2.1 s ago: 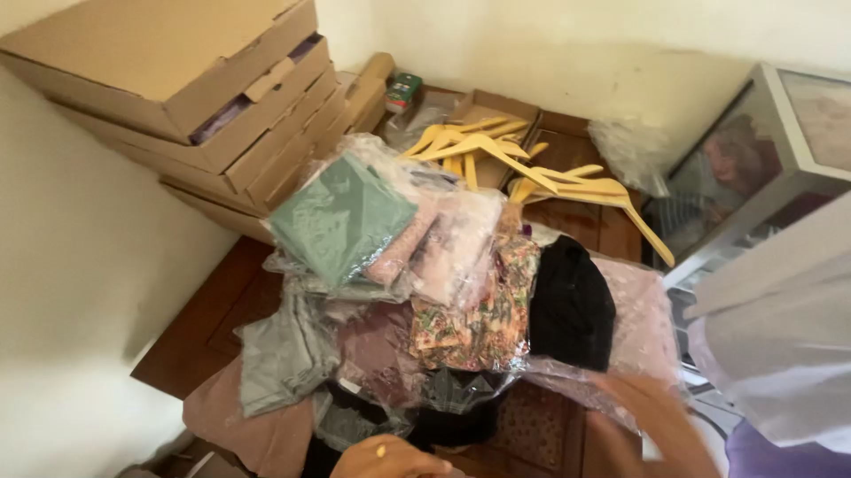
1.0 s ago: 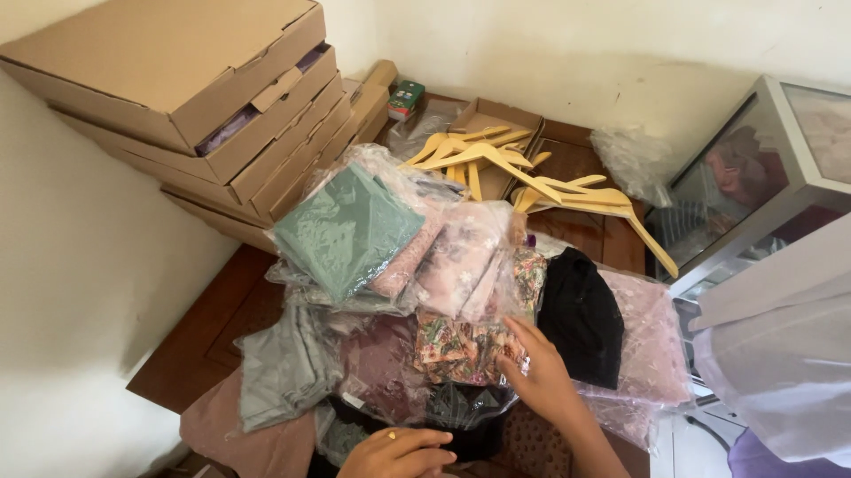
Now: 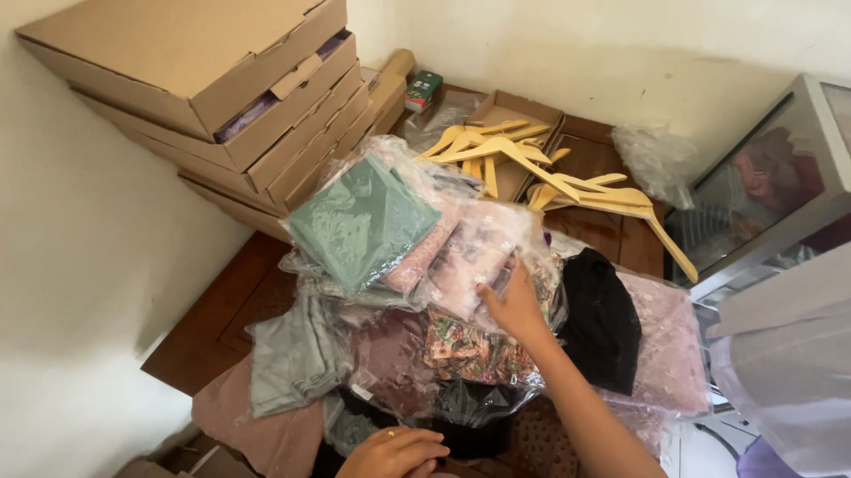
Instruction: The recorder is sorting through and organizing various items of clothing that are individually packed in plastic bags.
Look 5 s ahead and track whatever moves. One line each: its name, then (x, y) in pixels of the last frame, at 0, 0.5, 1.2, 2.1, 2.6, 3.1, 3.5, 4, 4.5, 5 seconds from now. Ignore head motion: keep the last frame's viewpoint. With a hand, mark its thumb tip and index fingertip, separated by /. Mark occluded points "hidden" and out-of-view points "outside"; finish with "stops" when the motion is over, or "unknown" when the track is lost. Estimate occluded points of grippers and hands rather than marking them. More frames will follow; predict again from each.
pale pink garment with white flowers: (476, 255) (476, 255) (476, 255) (465, 263) (526, 305) (548, 359) (581, 398) (587, 473) outside outside
clear plastic bag: (484, 260) (488, 263) (487, 269) (481, 261) (526, 302) (538, 354) (501, 368) (428, 334) (492, 367) (566, 340)
left hand: (431, 464)/(439, 451) (434, 463)/(443, 450) (431, 468)/(444, 457) (425, 461)/(440, 453) (413, 383)/(403, 343) (427, 341)/(426, 320) (382, 327)/(381, 318) (338, 326)/(331, 321) (364, 374)/(362, 353) (419, 391)/(416, 373)
right hand: (478, 288)/(519, 255) (508, 280)/(535, 262) (546, 250)/(536, 249) (468, 270)/(473, 257) (570, 330)/(576, 294) (599, 386)/(598, 336) (639, 450)/(633, 390) outside (621, 434)/(616, 412) (721, 413)/(722, 402)

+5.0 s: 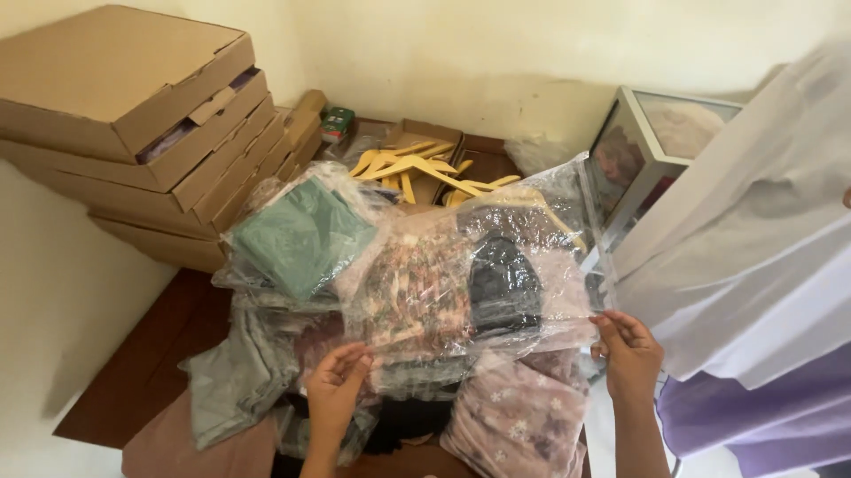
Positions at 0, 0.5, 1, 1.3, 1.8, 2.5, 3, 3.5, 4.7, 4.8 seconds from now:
clear plastic bag: (472, 279) (487, 277) (500, 259) (488, 287) (485, 292) (486, 317) (462, 318) (439, 340) (381, 407) (379, 418)
left hand: (364, 358)/(360, 346) (369, 345)/(368, 340) (402, 351)/(396, 345) (440, 380)/(422, 356) (453, 388)/(446, 370) (373, 332)/(381, 328) (356, 335)/(366, 329) (314, 353)/(325, 341) outside/(292, 463) outside
right hand: (604, 320)/(604, 314) (628, 302)/(628, 296) (496, 354)/(487, 333) (490, 356)/(480, 352) (467, 390)/(465, 390) (514, 421)/(509, 407) (536, 282)/(526, 263) (513, 244)/(509, 248) (491, 390)/(485, 369) (481, 402)/(476, 383)

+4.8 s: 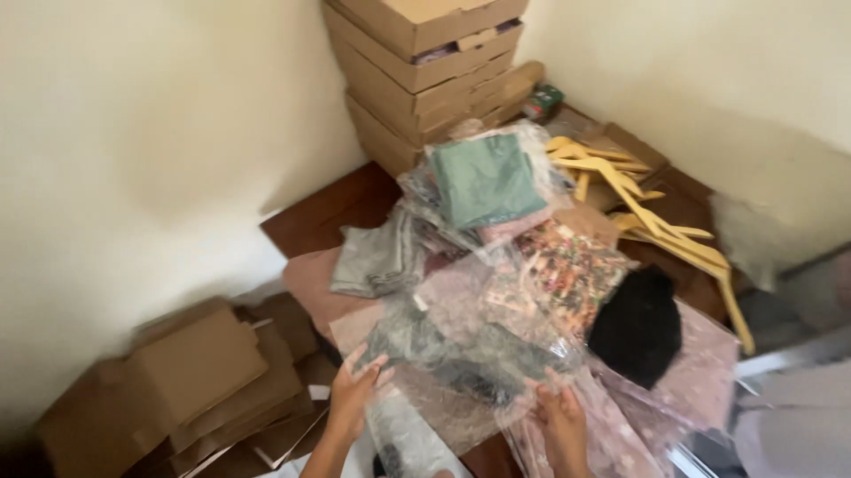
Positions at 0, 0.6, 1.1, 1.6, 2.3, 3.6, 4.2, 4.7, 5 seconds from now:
clear plastic bag: (452, 343) (360, 294) (331, 236) (350, 215) stops
orange floral garment: (558, 281) (558, 281) (558, 281) (558, 281) (544, 280) (566, 334) (513, 322) (509, 297) (515, 302)
clear plastic bag: (558, 287) (558, 287) (558, 287) (558, 287) (542, 290) (571, 343) (518, 322) (521, 300) (543, 293)
left hand: (376, 358)/(361, 345) (291, 310)/(285, 297) (261, 239)/(255, 235) (287, 234)/(244, 231) (432, 335)/(443, 313) (489, 306)/(497, 311) (463, 292)/(474, 301) (435, 267)/(449, 278) (447, 268)/(458, 282)
right hand: (543, 388)/(546, 372) (448, 319)/(454, 300) (397, 295)/(408, 280) (412, 333)/(423, 322) (545, 346)/(572, 347) (654, 287)/(668, 293) (626, 347)/(635, 335) (666, 327)/(676, 315) (656, 324)/(676, 309)

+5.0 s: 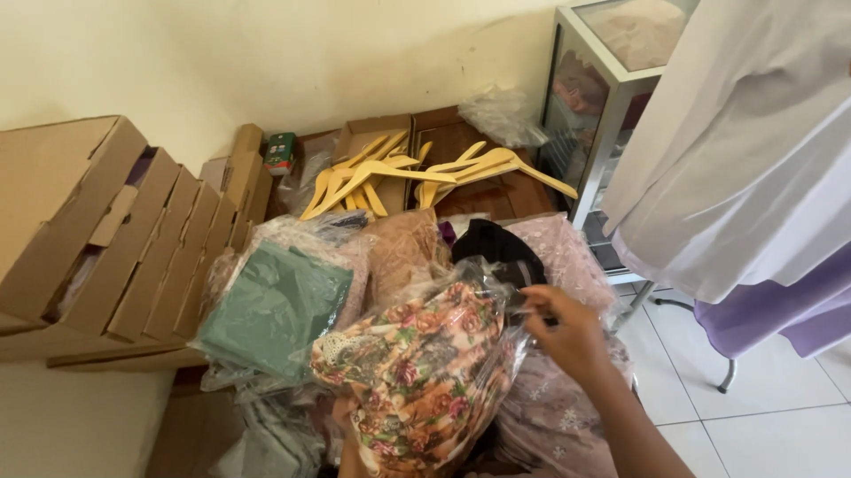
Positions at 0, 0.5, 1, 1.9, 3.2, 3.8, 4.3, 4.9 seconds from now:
orange floral garment: (419, 372) (425, 387) (459, 394) (579, 400) (579, 413) stops
clear plastic bag: (428, 364) (445, 377) (487, 388) (407, 357) (491, 339) (489, 257) (488, 257) (482, 315)
left hand: (335, 411)/(359, 405) (355, 388)/(375, 390) (376, 357)/(391, 367) (298, 350)/(335, 317) (348, 341)/(356, 331) (340, 344)/(346, 327) (380, 330)/(390, 310) (471, 421)/(472, 392)
right hand: (526, 316)/(527, 289) (525, 367)/(508, 349) (516, 381)/(519, 362) (620, 378)/(647, 370) (596, 242)/(587, 244) (571, 340)/(564, 312) (539, 359)/(535, 354) (569, 308)/(558, 307)

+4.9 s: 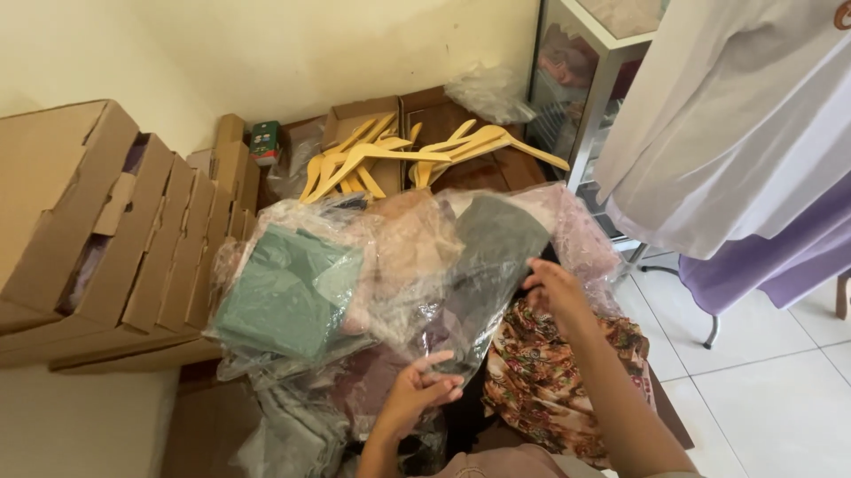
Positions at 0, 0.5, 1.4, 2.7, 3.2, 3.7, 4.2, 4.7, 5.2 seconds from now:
orange floral garment: (565, 378) (565, 378) (565, 378) (565, 378) (565, 378) (574, 344) (590, 329) stops
clear plastic bag: (452, 279) (429, 310) (277, 388) (248, 436) stops
black garment with beaded trim: (503, 250) (503, 250) (503, 250) (503, 250) (503, 250) (503, 250) (499, 221) (484, 259) (482, 260)
left hand: (447, 382)/(447, 355) (380, 371)/(384, 346) outside (258, 459)/(237, 438) (415, 425)/(424, 417) (518, 393)/(527, 389) (473, 417)/(478, 412) (413, 343)/(433, 348) (446, 321)/(450, 342)
right hand: (535, 265)/(525, 266) (541, 286)/(557, 298) (413, 371)/(418, 374) (419, 400)/(419, 398) (483, 397)/(482, 388) (591, 296)/(587, 287) (494, 225)/(514, 207) (433, 369)/(426, 352) (457, 325)/(459, 319)

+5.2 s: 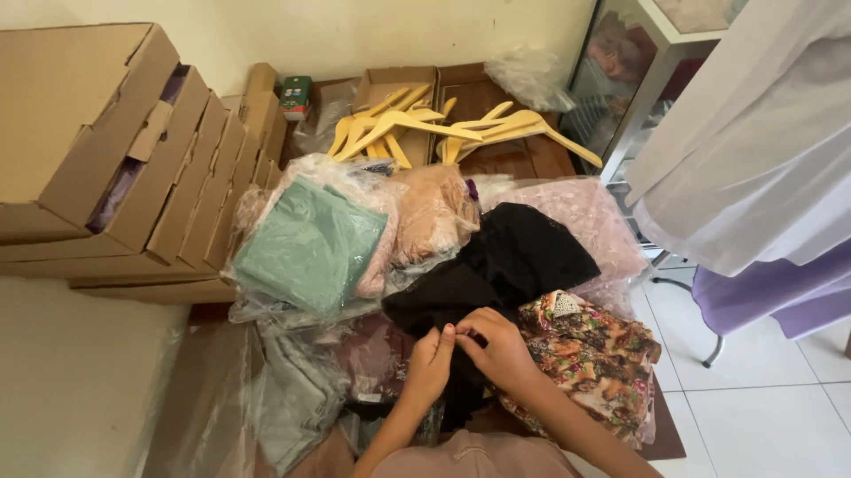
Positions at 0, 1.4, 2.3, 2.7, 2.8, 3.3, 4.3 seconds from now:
black garment with beaded trim: (492, 272) (461, 322) (470, 314) (463, 328) (468, 331) (489, 312) (575, 376)
left hand: (448, 327)/(450, 348) (405, 297)/(413, 318) (428, 319)/(425, 342) (420, 316)/(429, 332) (430, 313)/(443, 325) (377, 296)/(389, 239) (485, 387)/(477, 359)
right hand: (459, 336)/(462, 330) (474, 329)/(455, 302) (456, 322)/(450, 320) (479, 356)/(461, 310) (482, 367)/(474, 282) (499, 326)/(498, 294) (571, 357)/(581, 335)

